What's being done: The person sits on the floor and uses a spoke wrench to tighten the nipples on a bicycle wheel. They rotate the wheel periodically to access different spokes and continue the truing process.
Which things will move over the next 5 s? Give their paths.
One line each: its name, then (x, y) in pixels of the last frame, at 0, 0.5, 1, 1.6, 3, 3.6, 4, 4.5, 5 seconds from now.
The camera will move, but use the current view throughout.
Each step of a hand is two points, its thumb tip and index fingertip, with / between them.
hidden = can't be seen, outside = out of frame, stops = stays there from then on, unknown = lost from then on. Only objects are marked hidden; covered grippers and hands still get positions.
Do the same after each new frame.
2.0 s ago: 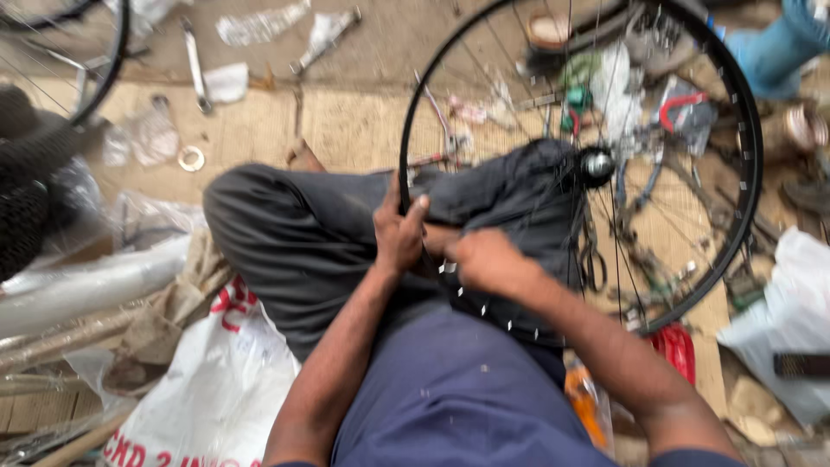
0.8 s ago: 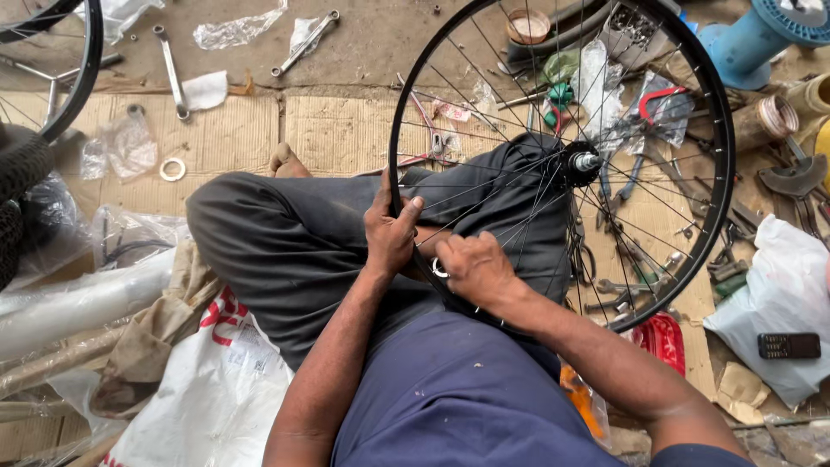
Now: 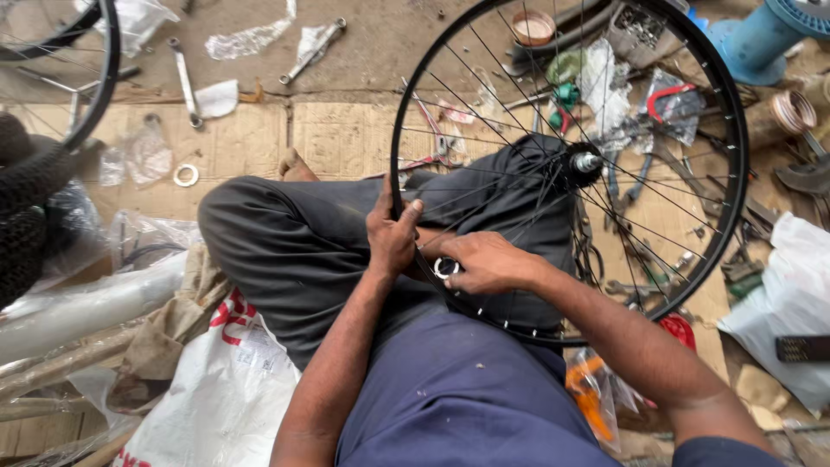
round silver spoke wrench: (446, 267) (445, 264) (445, 265) (450, 274) (435, 259) (436, 261) (436, 256) (444, 267) (432, 251)
left hand: (419, 204)/(394, 168) (417, 203)/(394, 168) (419, 204)/(393, 167) (413, 184)/(392, 148) (417, 193)/(393, 157) (415, 196)/(394, 162) (414, 194)/(393, 160) (414, 190)/(390, 158) (414, 195)/(395, 164)
right hand: (454, 282)/(436, 254) (456, 277)/(450, 268) (457, 285)/(452, 268) (463, 288)/(457, 274) (450, 261)/(438, 244) (447, 263)/(436, 251) (447, 278)/(441, 267) (452, 287)/(447, 267) (438, 248)/(424, 240)

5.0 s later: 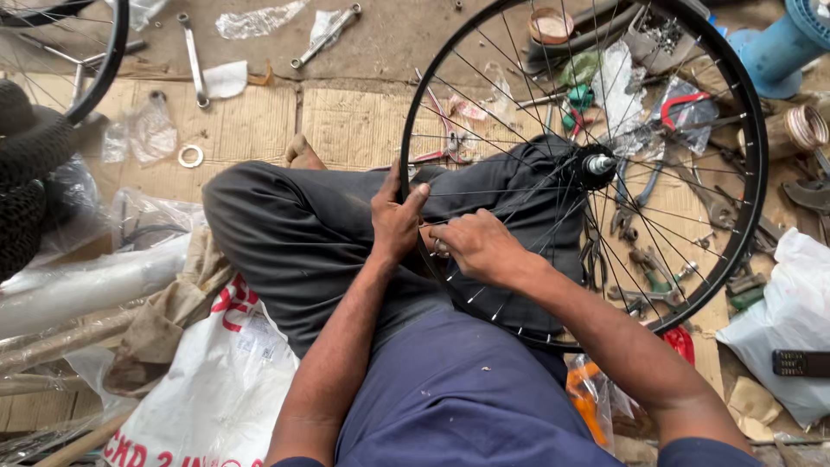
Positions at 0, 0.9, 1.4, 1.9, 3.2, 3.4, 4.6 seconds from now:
right hand: (445, 245)/(432, 235) (452, 245)/(443, 240) (450, 266)/(437, 240) (447, 240)/(441, 238) (449, 245)/(449, 239) (449, 265)/(447, 255) (447, 267)/(433, 238)

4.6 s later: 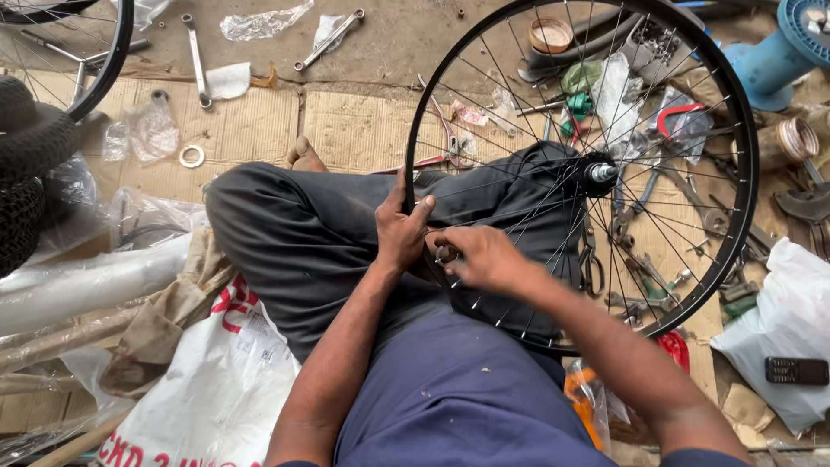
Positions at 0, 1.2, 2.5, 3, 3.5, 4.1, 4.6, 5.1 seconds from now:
right hand: (448, 271)/(434, 242) (460, 262)/(456, 250) (460, 276)/(454, 264) (458, 277)/(440, 248) (462, 249)/(460, 236) (447, 269)/(447, 259) (455, 278)/(456, 264) (456, 277)/(451, 262)

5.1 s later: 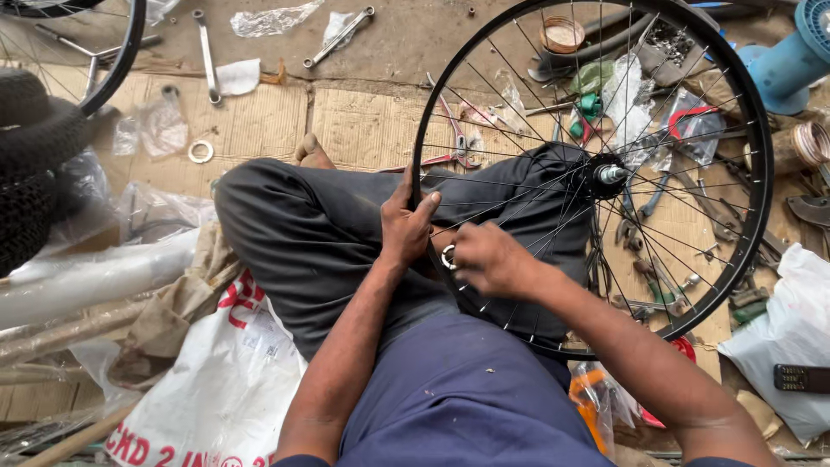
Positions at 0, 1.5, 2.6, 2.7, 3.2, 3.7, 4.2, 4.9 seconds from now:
right hand: (461, 278)/(455, 263) (456, 267)/(452, 261) (449, 269)/(443, 245) (446, 248)/(442, 245) (463, 283)/(458, 271) (448, 259)/(434, 242) (455, 262)/(446, 251) (456, 273)/(457, 266)

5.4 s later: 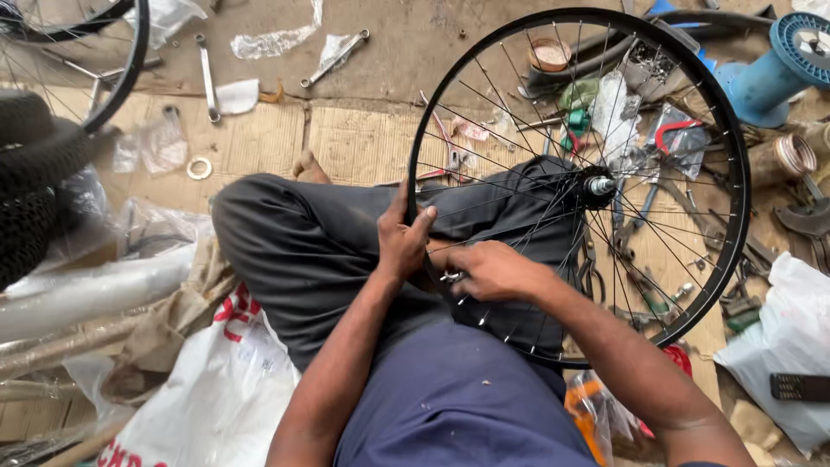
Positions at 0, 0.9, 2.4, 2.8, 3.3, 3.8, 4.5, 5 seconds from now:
right hand: (456, 292)/(450, 268) (454, 268)/(444, 255) (464, 292)/(464, 283) (451, 278)/(449, 271) (467, 301)/(456, 272) (442, 267)/(436, 257) (457, 285)/(434, 259) (450, 259)/(435, 253)

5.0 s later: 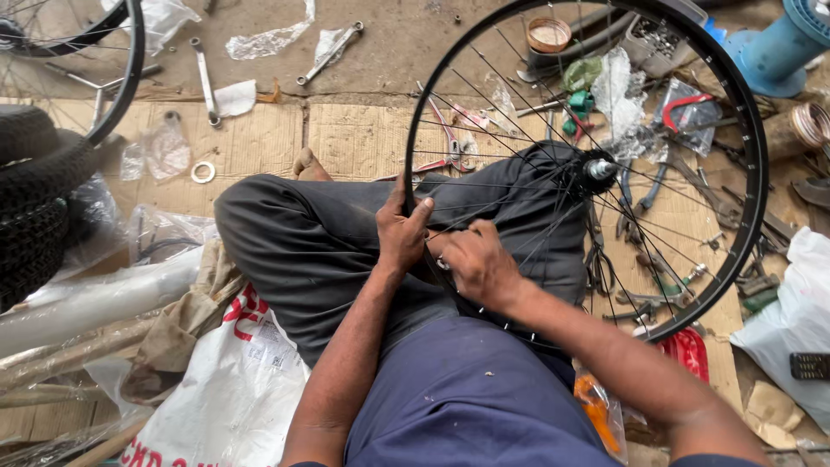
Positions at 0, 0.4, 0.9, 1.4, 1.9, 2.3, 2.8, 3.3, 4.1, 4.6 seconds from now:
round silver spoke wrench: (444, 263) (444, 262) (461, 252) (458, 281) (466, 244) (445, 262) (452, 267) (451, 270) (451, 265) (463, 257)
right hand: (449, 254)/(433, 249) (451, 254)/(430, 243) (468, 271)/(467, 249) (464, 291)/(455, 270) (477, 257)/(471, 250) (450, 267)/(435, 251) (462, 288)/(440, 261) (462, 285)/(457, 264) (456, 277)/(424, 236) (468, 266)/(463, 252)

